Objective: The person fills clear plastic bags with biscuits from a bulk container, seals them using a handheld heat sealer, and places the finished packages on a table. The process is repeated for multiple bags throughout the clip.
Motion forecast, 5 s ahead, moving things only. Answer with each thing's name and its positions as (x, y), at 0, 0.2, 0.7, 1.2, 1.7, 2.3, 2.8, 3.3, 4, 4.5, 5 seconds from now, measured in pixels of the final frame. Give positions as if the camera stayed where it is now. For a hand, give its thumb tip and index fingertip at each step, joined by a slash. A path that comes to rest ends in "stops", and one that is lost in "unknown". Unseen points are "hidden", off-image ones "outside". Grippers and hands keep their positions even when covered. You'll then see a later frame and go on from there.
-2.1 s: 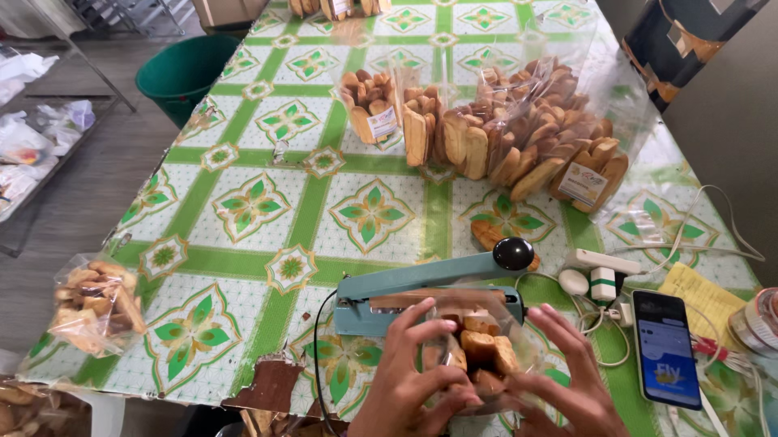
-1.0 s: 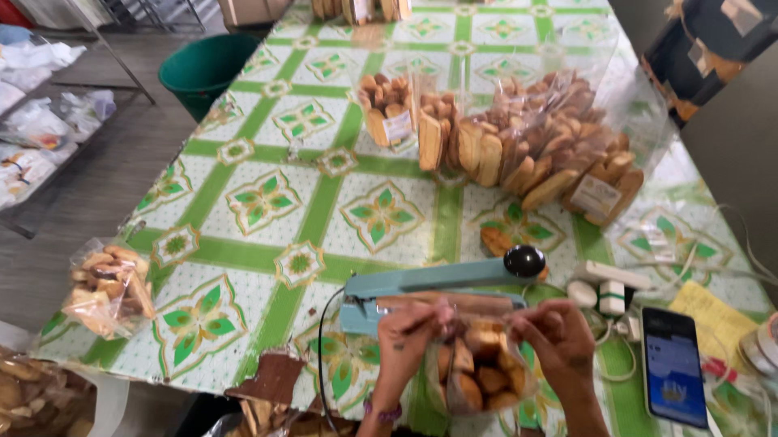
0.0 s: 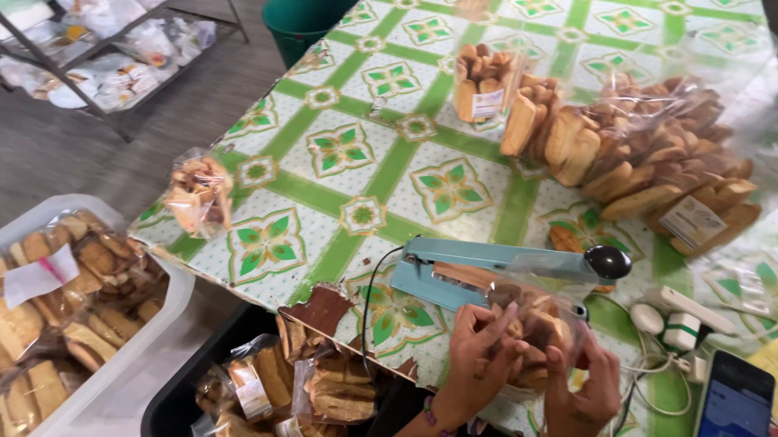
clear labelled bag of biscuits: (532, 340) (529, 329) (533, 316) (500, 324) (497, 325) (492, 329) (493, 333) (487, 341) (502, 347) (516, 357) (509, 356)
left hand: (524, 347)/(516, 306) (521, 340)/(516, 311) (510, 364)/(505, 326) (480, 339)/(478, 320) (447, 294)/(447, 275) (463, 288)/(454, 276) (472, 316)/(479, 302) (468, 311)/(471, 304) (477, 318)/(456, 320) (522, 336)/(518, 271) (509, 335)/(499, 266)
right hand: (550, 344)/(577, 326) (558, 343)/(567, 330) (551, 330)/(557, 314) (522, 335)/(525, 321) (558, 310)/(555, 292) (548, 314)/(544, 304) (530, 330)/(519, 316) (518, 324)/(515, 316) (535, 330)/(551, 323) (546, 344)/(562, 290) (533, 338)/(541, 333)

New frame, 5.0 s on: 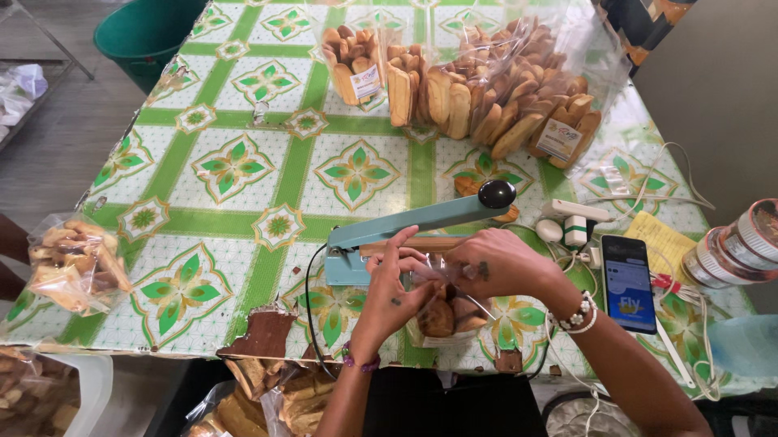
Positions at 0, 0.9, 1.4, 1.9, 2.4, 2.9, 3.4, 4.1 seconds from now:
clear labelled bag of biscuits: (447, 306) (513, 329) (444, 290) (452, 307) (452, 317) (448, 305) hidden hidden
left hand: (441, 288)/(416, 230) (468, 313)/(503, 319) (407, 302)/(415, 281) (402, 296)/(432, 289) (404, 303)/(439, 300) unknown
right hand: (462, 283)/(467, 276) (505, 269)/(503, 268) (433, 241)/(429, 239) (428, 240)/(431, 238) (419, 231)/(426, 228) (423, 238)/(416, 235) (393, 226)/(397, 232) (401, 239)/(394, 236)

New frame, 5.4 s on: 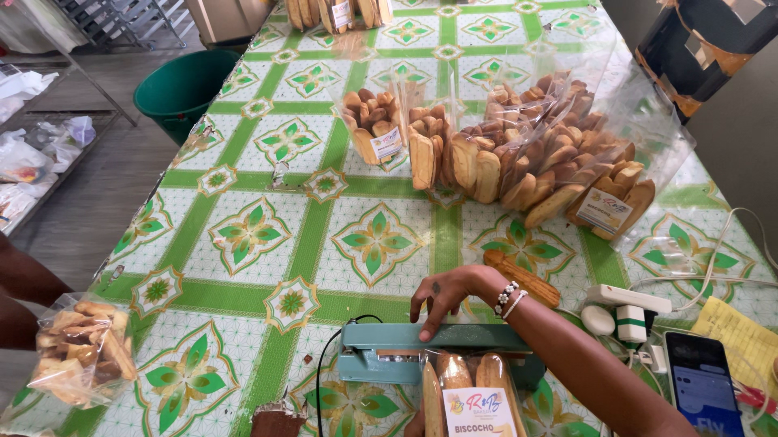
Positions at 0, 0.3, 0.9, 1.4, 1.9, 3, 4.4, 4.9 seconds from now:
clear labelled bag of biscuits: hidden hidden outside outside outside outside (245, 321) (245, 321)
clear labelled bag of biscuits: (373, 125) (373, 125) (373, 125) (373, 125) (373, 125) (373, 125) (360, 146) (404, 269)
right hand: (425, 339)/(417, 323) (427, 338)/(417, 322) (435, 341)/(423, 310) outside outside outside/(478, 426) (333, 58)/(348, 66) (488, 197)/(435, 212)

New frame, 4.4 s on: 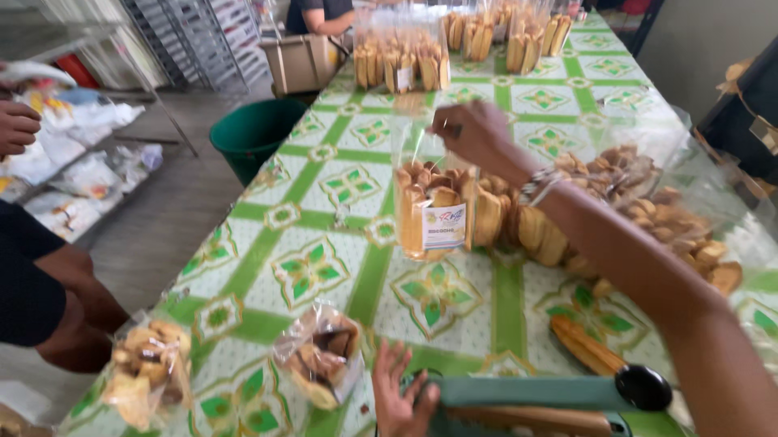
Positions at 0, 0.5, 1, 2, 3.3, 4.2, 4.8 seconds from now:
clear labelled bag of biscuits: (433, 206) outside outside outside outside outside outside
left hand: (423, 381)/(391, 351) outside/(448, 366) outside outside outside outside outside
right hand: (429, 131)/(440, 139) (694, 324)/(617, 322) outside outside outside outside outside

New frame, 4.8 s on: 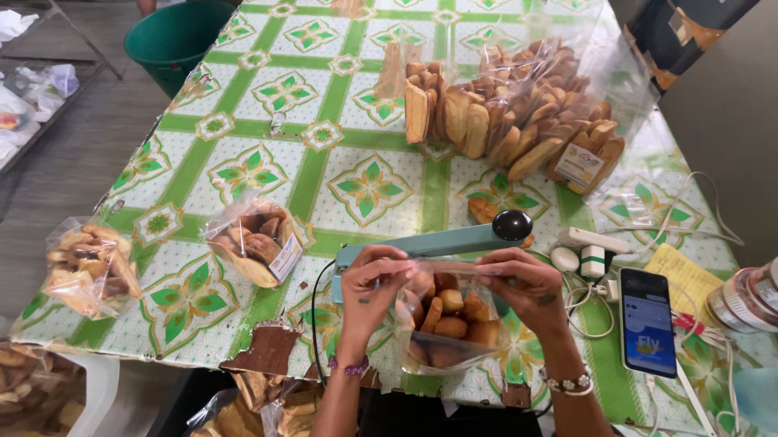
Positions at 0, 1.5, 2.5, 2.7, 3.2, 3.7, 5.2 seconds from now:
left hand: (410, 273)/(409, 264) (380, 328)/(373, 267) (418, 285)/(421, 273) (415, 275)/(413, 261) (444, 325)/(432, 274) (440, 313)/(410, 273) (405, 286)/(411, 281)
right hand: (485, 281)/(482, 271) (531, 313)/(501, 260) (487, 289)/(482, 274) (491, 275)/(495, 266) (479, 313)/(472, 284) (495, 302)/(475, 278) (496, 298)/(484, 291)

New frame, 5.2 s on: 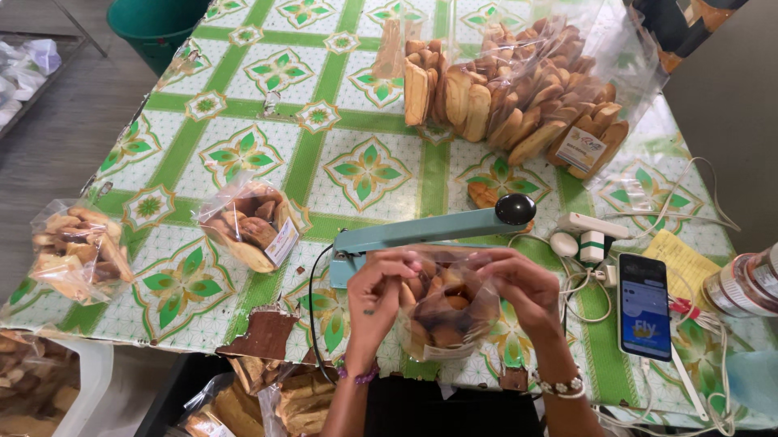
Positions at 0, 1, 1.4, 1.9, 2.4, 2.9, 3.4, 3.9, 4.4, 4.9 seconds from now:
left hand: (405, 271)/(411, 265) (386, 297)/(397, 246) (377, 335)/(383, 263) (369, 280)/(402, 247) (407, 272)/(408, 256) (399, 254)/(395, 242) (425, 301)/(417, 254) (412, 291)/(425, 262) (412, 286)/(419, 275) (409, 277)/(414, 274)
right hand: (497, 282)/(485, 275) (528, 285)/(493, 238) (532, 303)/(487, 242) (527, 283)/(497, 247) (465, 267)/(459, 250) (480, 252)/(484, 246) (468, 293)/(460, 262) (476, 286)/(457, 268) (474, 288)/(461, 276) (477, 272)/(464, 263)

